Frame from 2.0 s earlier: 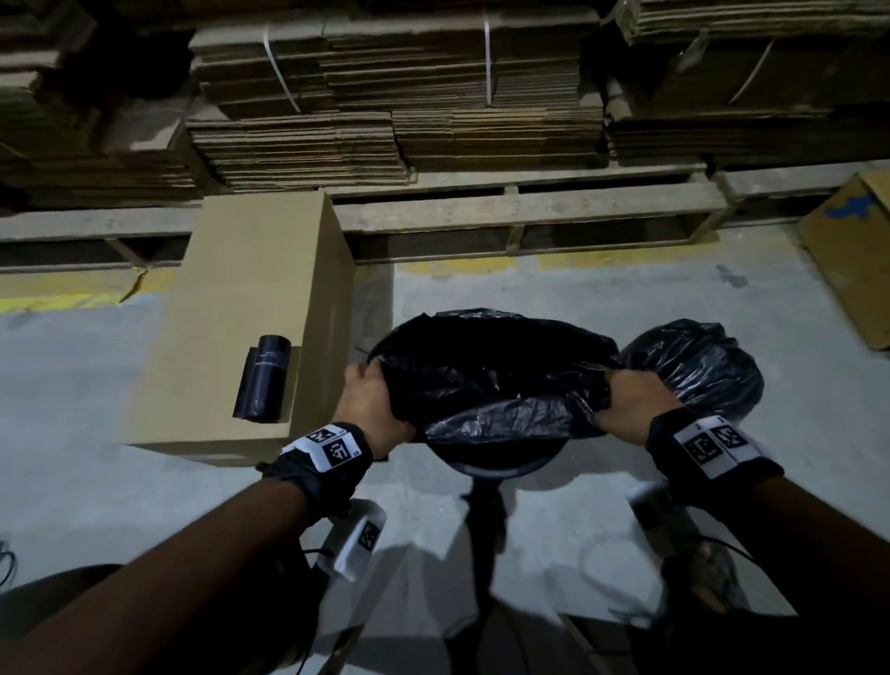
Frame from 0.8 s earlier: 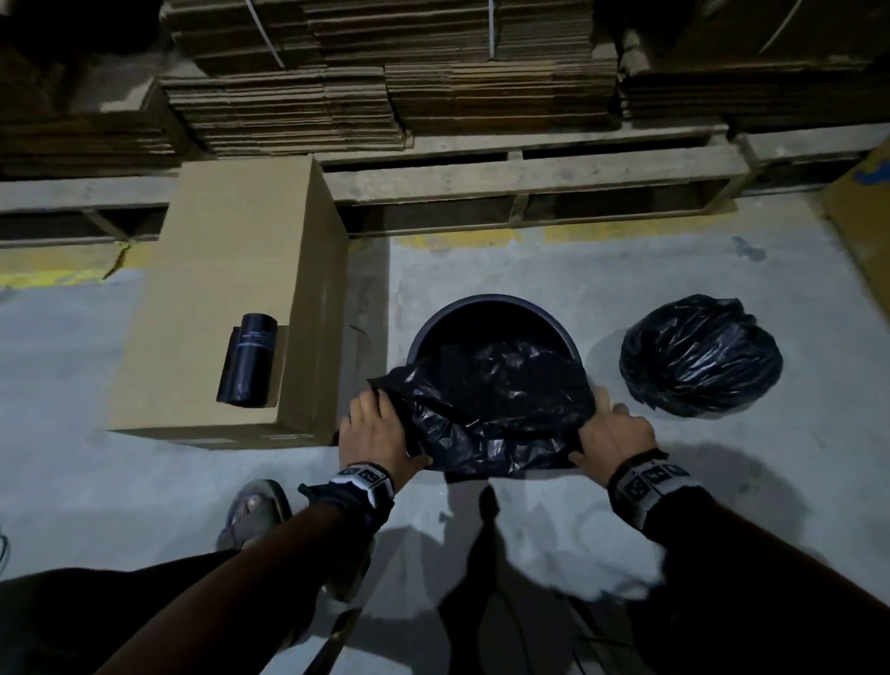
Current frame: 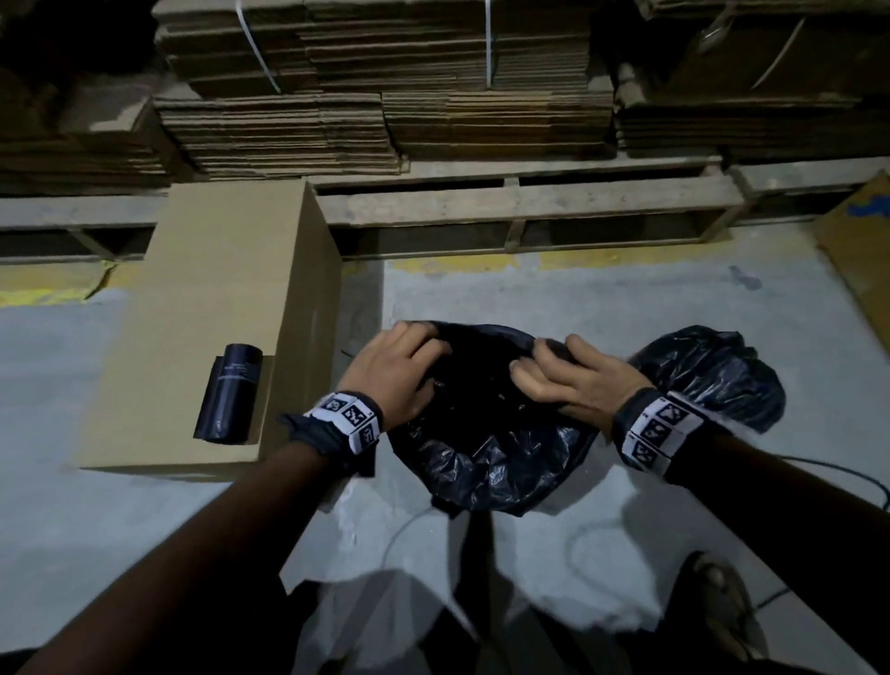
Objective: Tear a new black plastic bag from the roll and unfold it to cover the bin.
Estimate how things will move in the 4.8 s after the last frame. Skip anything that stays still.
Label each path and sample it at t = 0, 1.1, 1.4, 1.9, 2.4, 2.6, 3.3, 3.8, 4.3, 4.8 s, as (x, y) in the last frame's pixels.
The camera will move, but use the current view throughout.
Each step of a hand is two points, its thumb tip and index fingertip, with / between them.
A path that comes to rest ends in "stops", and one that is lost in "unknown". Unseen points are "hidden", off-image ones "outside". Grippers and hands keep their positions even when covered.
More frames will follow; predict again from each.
black plastic bin liner: (489, 418) (486, 416) (491, 425) (507, 429) (503, 425) (505, 431) (503, 419) (502, 411) stops
left hand: (428, 386)/(442, 351) (424, 366)/(433, 326) (396, 377)/(416, 350) (403, 424)/(411, 390) (397, 428)/(406, 433) (423, 439)/(416, 438) (420, 446)/(410, 444) (411, 459)/(415, 440) (394, 463)/(404, 439) (398, 443)/(409, 405)
right hand: (551, 367)/(527, 350) (553, 350)/(531, 342) (577, 385)/(548, 356) (594, 444)/(575, 354) (614, 410)/(594, 414) (581, 442)/(591, 429) (593, 469)/(599, 455) (588, 475)/(593, 469) (587, 469)/(590, 459) (580, 407)/(584, 389)

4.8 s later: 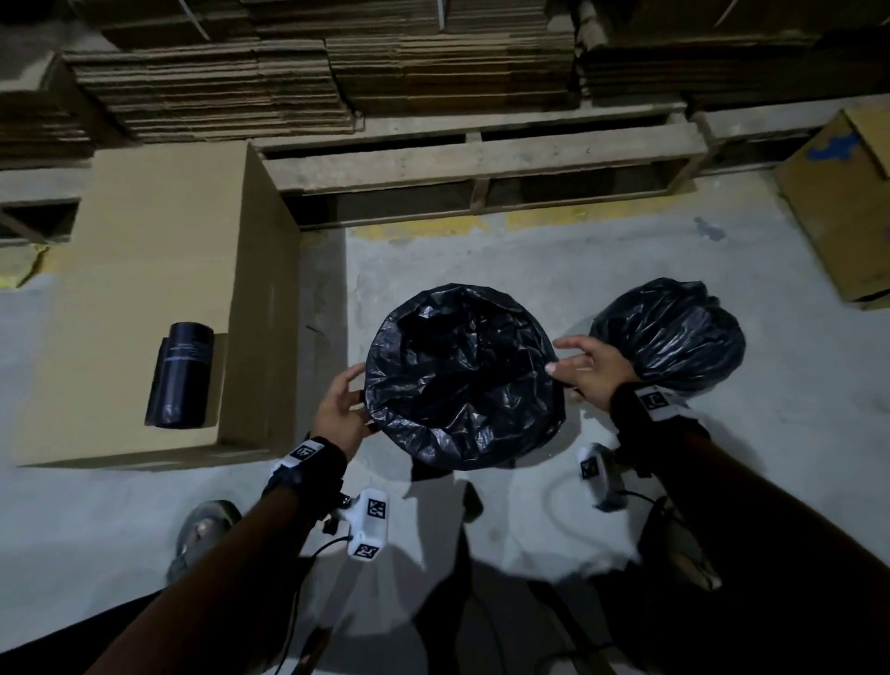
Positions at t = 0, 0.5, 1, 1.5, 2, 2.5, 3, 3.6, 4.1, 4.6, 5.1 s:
black plastic bin liner: (464, 376) (469, 377) (468, 377) (471, 396) (460, 378) (462, 379) (470, 382) (475, 383) (461, 381) stops
left hand: (366, 414)/(375, 375) (378, 383)/(376, 357) (376, 384)/(374, 356) (380, 377)/(383, 348) (374, 389)/(366, 363) (377, 384)/(372, 360) (370, 392)/(375, 371) (378, 397)/(379, 373) (366, 399)/(369, 376) (384, 404)/(365, 358) (433, 424)/(422, 409)
right hand: (547, 364)/(551, 346) (571, 371)/(568, 371) (558, 333)/(562, 345) (564, 346)/(564, 355) (554, 378)/(550, 365) (554, 390)/(549, 379) (558, 390)/(555, 375) (574, 383)/(577, 379) (545, 377)/(544, 381) (561, 331)/(564, 321) (507, 429)/(511, 421)

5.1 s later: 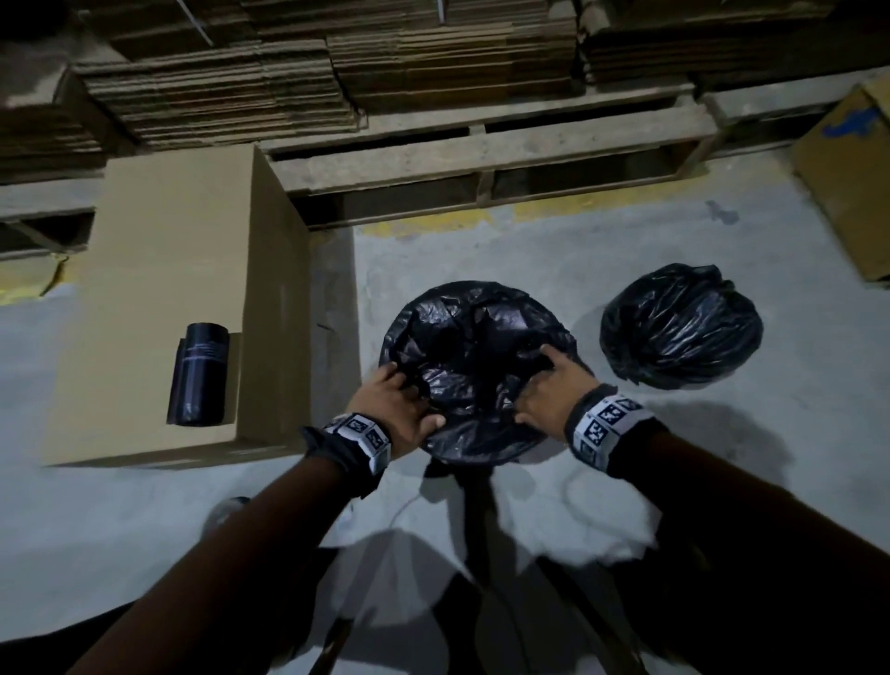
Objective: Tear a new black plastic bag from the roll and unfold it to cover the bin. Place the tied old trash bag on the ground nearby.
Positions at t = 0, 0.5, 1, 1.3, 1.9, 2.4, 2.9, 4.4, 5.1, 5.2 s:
black plastic bin liner: (477, 370) (477, 386) (489, 391) (490, 393) (490, 411) (488, 412) (492, 415) (390, 198) stops
round dark bin: (477, 376) (477, 376) (477, 376) (477, 376) (477, 376) (477, 376) (494, 425) (392, 221) stops
left hand: (446, 417)/(434, 402) (421, 402)/(436, 369) (451, 412)/(447, 403) (461, 438)/(452, 423) (480, 442)/(471, 429) (453, 445)/(439, 424) (398, 448)/(403, 431) (359, 239)/(356, 218) (575, 326)/(587, 316) (563, 322)/(576, 313)
right hand: (520, 420)/(524, 412) (490, 451)/(509, 420) (508, 437)/(505, 414) (542, 400)/(541, 375) (535, 403)/(529, 378) (543, 435)/(537, 407) (583, 412)/(579, 397) (521, 226)/(511, 210) (692, 325)/(727, 285) (665, 341)/(709, 292)

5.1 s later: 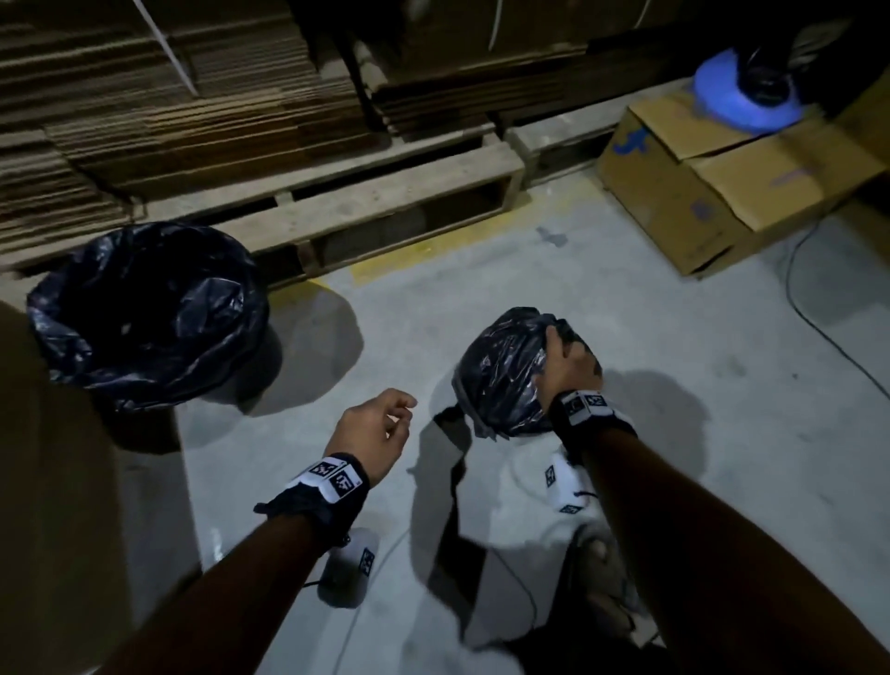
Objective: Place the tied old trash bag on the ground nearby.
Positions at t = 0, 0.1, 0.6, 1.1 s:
tied full black trash bag: (524, 370) (523, 372) (474, 334) (424, 257)
left hand: (402, 420)/(414, 405) (389, 419)/(401, 404) (340, 407)/(353, 389) (267, 402)/(281, 381)
right hand: (533, 375)/(554, 327) (512, 399)/(540, 337) (475, 393)/(471, 351) (417, 333)/(415, 283)

